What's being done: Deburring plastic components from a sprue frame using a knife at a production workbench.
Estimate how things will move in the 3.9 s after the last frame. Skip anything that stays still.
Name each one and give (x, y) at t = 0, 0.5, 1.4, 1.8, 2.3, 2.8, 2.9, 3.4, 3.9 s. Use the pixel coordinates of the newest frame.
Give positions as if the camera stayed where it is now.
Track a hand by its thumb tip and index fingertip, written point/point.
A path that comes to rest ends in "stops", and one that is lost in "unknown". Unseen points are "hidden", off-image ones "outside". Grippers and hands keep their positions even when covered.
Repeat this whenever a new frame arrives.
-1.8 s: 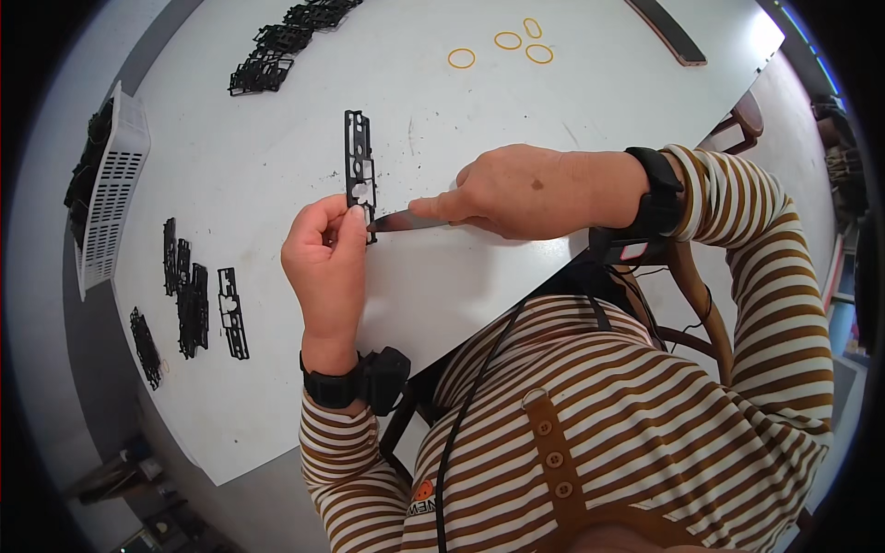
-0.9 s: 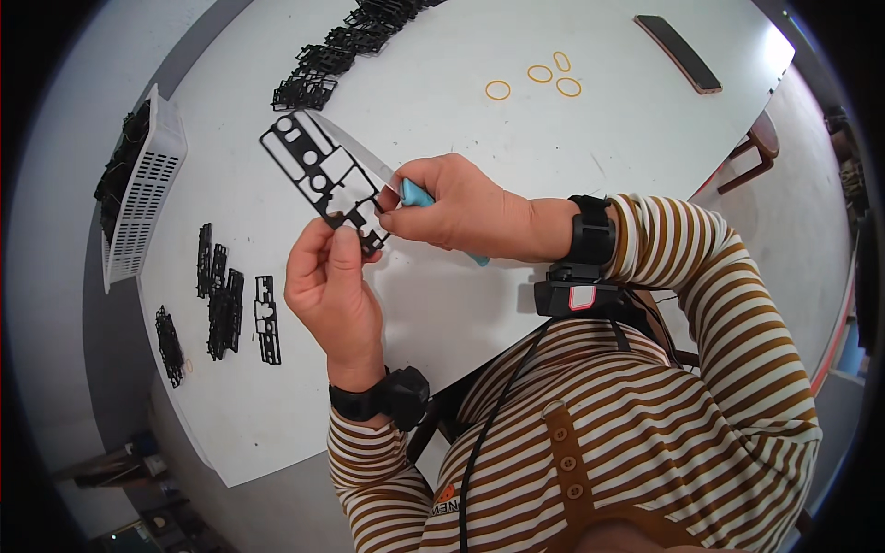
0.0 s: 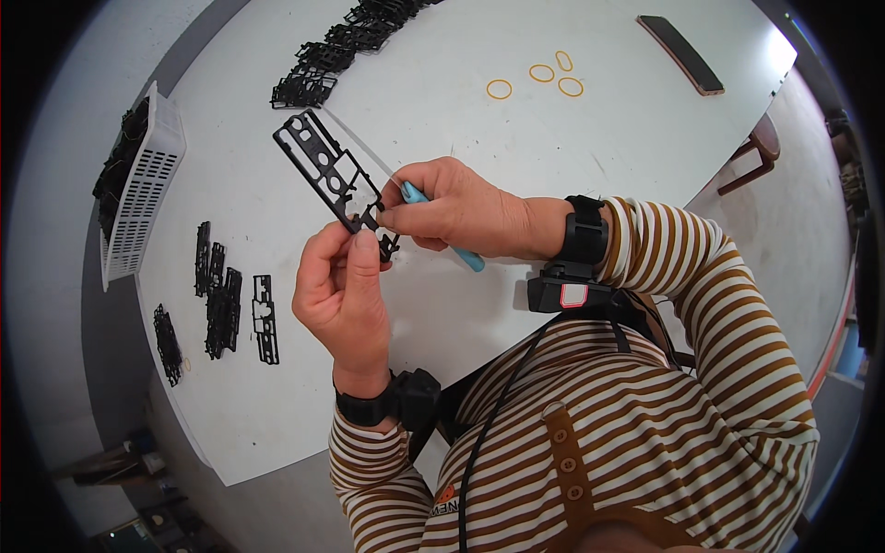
knife with blue handle: (404, 188) (409, 172) (409, 170) (409, 174) (426, 143) (444, 117) (446, 116) (449, 114) (438, 137)
black plastic frame: (337, 181) (324, 169) (330, 165) (336, 165) (331, 153) (289, 80) (303, 80) (290, 104) (290, 104)
left hand: (360, 236)/(350, 221) (330, 233)/(328, 207) (358, 241)/(337, 214) (373, 242)/(350, 218) (334, 195)/(327, 187) (295, 89)/(290, 91) (302, 82)/(298, 85) (333, 208)/(333, 205) (280, 345)/(256, 339)
right hand: (389, 223)/(398, 226) (386, 214)/(391, 210) (389, 200)/(384, 210) (388, 205)/(385, 214) (397, 171)/(399, 175) (414, 139)/(413, 145) (416, 138)/(413, 144) (424, 135)/(420, 140) (414, 159)/(413, 162)

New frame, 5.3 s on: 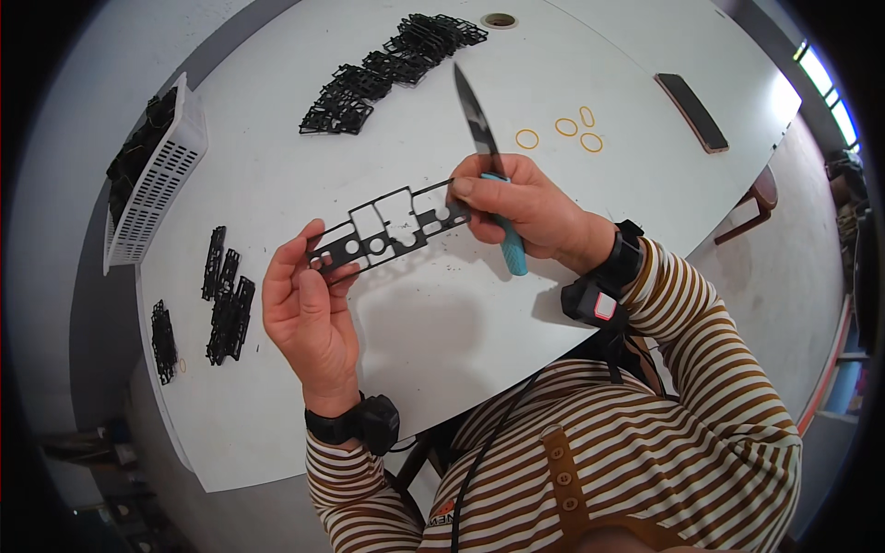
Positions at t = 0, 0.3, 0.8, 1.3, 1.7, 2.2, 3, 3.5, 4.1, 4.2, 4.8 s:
knife with blue handle: (492, 170) (501, 165) (481, 228) (455, 257) (452, 260) (452, 252) (452, 252) (452, 253) (451, 256) (453, 248) (455, 235)
black plastic frame: (390, 228) (384, 225) (360, 269) (352, 271) (352, 273) (352, 265) (353, 263) (352, 264) (356, 263) (356, 248) (373, 242)
left hand: (309, 272)/(298, 235) (301, 269)/(301, 237) (282, 266)/(291, 246) (320, 257)/(318, 243) (328, 256)/(323, 243) (332, 261)/(325, 238) (315, 257)/(318, 242) (325, 258)/(321, 246) (330, 260)/(344, 248) (338, 259)/(350, 245) (363, 259)/(363, 244)
right hand: (459, 188)/(458, 203) (468, 183)/(463, 192) (460, 275)/(457, 265) (442, 300)/(450, 289) (440, 305)/(449, 294) (438, 298)/(443, 283) (436, 295)/(448, 285) (438, 297)/(445, 285) (434, 298)/(438, 290) (433, 291)/(436, 285) (427, 268)/(436, 266)

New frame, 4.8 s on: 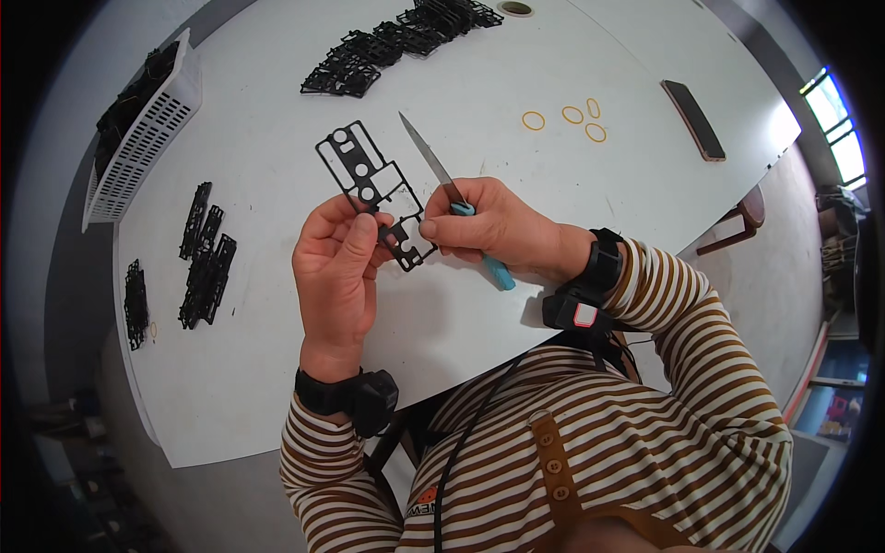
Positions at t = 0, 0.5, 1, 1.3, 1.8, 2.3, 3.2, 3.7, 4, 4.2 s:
knife with blue handle: (458, 202) (453, 207) (457, 204) (458, 200) (476, 178) (457, 154) (452, 197) (451, 217) (487, 152) (481, 165)
black plastic frame: (378, 194) (389, 198) (375, 194) (376, 195) (370, 209) (349, 208) (355, 214) (376, 205) (399, 220) (431, 227)
left hand: (360, 216)/(361, 201) (381, 220)/(377, 207) (354, 218)/(356, 202) (356, 217)/(357, 202) (337, 216)/(350, 202) (319, 216)/(330, 202) (325, 214)/(338, 207) (361, 224)/(365, 214) (362, 223)/(375, 211) (388, 230)/(400, 218)
right hand: (426, 232)/(434, 232) (429, 238)/(438, 236) (431, 235)/(428, 231) (432, 227)/(428, 227) (446, 184)/(436, 199) (494, 190)/(455, 139) (492, 215)/(438, 175) (481, 238)/(430, 195) (465, 175)/(454, 155) (456, 186)/(455, 185)

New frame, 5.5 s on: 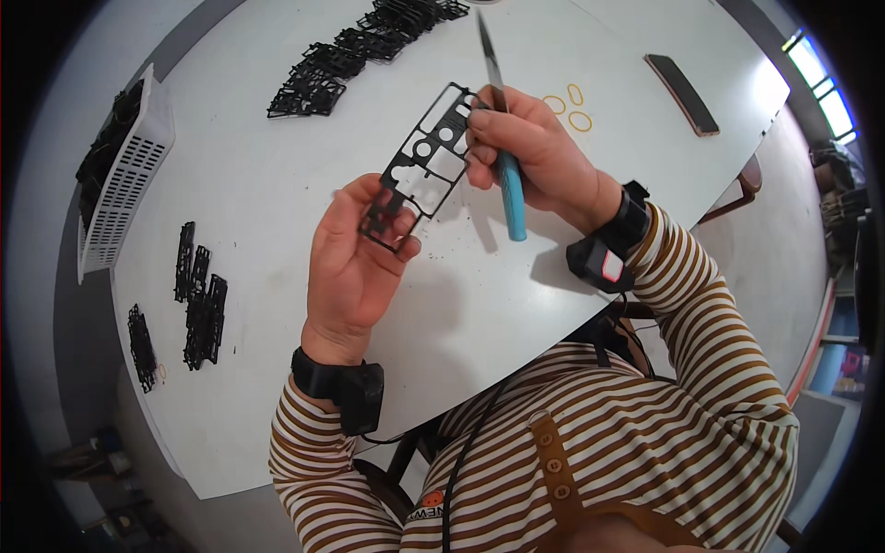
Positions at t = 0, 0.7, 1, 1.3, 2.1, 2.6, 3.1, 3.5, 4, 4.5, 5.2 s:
knife with blue handle: (503, 124) (512, 151) (499, 171) (490, 204) (525, 123) (493, 161) (522, 99) (539, 89) (492, 207) (506, 161) (470, 184)
black plastic frame: (422, 169) (390, 148) (383, 169) (381, 200) (402, 149) (375, 151) (428, 156) (448, 150) (373, 176) (347, 261) (427, 266)
left hand: (342, 192)/(377, 177) (321, 194)/(319, 168) (317, 193)/(323, 177) (318, 194)/(328, 195) (319, 202)/(333, 183) (320, 201)/(328, 175) (357, 217)/(362, 188) (375, 226)/(377, 196) (324, 206)/(336, 179) (330, 224)/(343, 201) (422, 229)/(433, 229)
right hand: (472, 120)/(475, 124) (471, 172)/(479, 161) (462, 202)/(471, 189) (461, 225)/(465, 210) (489, 139)/(491, 126) (464, 180)/(463, 170) (494, 115)/(492, 111) (511, 100)/(503, 100) (454, 229)/(458, 204) (470, 213)/(465, 195) (437, 201)/(446, 210)

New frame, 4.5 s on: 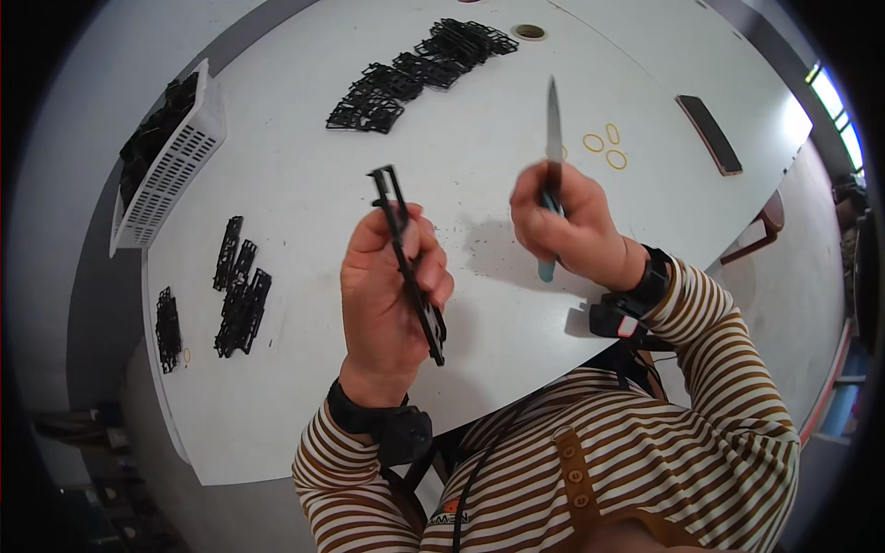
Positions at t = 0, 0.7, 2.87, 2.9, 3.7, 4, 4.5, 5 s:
knife with blue handle: (552, 191) (518, 210) (468, 223) (469, 228) (466, 258) (468, 227) (465, 257) (469, 240)
black plastic frame: (408, 265) (475, 279) (403, 275) (404, 275) (403, 279) (401, 273) (402, 278) (389, 276)
left hand: (396, 230)/(409, 211) (473, 246)/(482, 247) (406, 254)/(419, 237) (406, 253)/(420, 237) (405, 257)/(418, 241) (405, 251)/(419, 235) (400, 254)/(414, 254) (381, 247)/(400, 252)
right hand: (518, 234)/(514, 218) (489, 222)/(495, 230) (502, 240)/(476, 209) (501, 247)/(475, 216) (496, 268)/(474, 242) (498, 243)/(478, 215) (491, 270)/(467, 242) (501, 260)/(445, 237)

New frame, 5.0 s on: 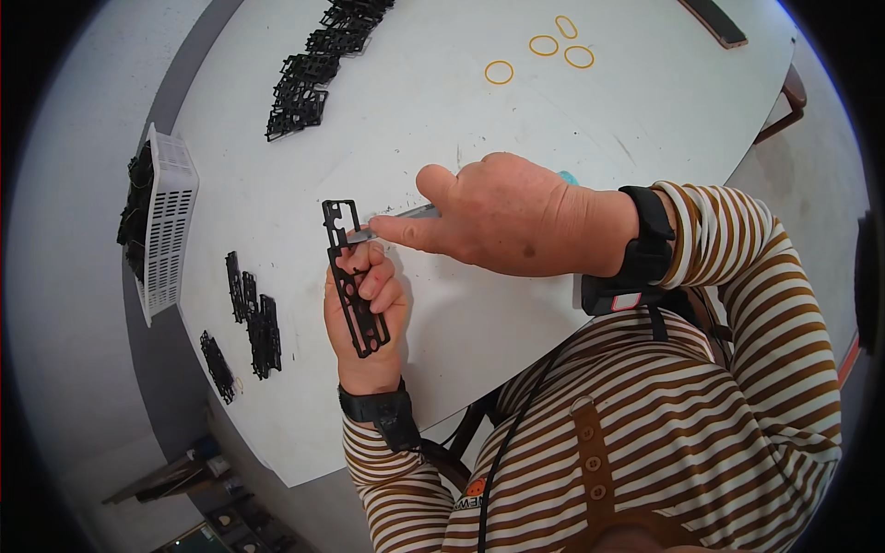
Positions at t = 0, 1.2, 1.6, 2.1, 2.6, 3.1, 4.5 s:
knife with blue handle: (419, 216) hidden (413, 217) (423, 239) (428, 242) (417, 204) (432, 229)
black plastic frame: (354, 278) (359, 273) (347, 281) (348, 290) (345, 295) (381, 294) (423, 296)
left hand: (339, 251)/(355, 252) (350, 250)/(366, 230) (337, 255)/(353, 233) (332, 257)/(351, 237) (333, 263)/(349, 241) (366, 265)/(378, 239) (377, 249)/(397, 260)
right hand: (465, 224)/(389, 224) (461, 214)/(404, 204) (451, 226)/(400, 221) (444, 234)/(416, 242) (443, 235)/(420, 250) (391, 241)/(393, 219) (419, 264)/(426, 258)

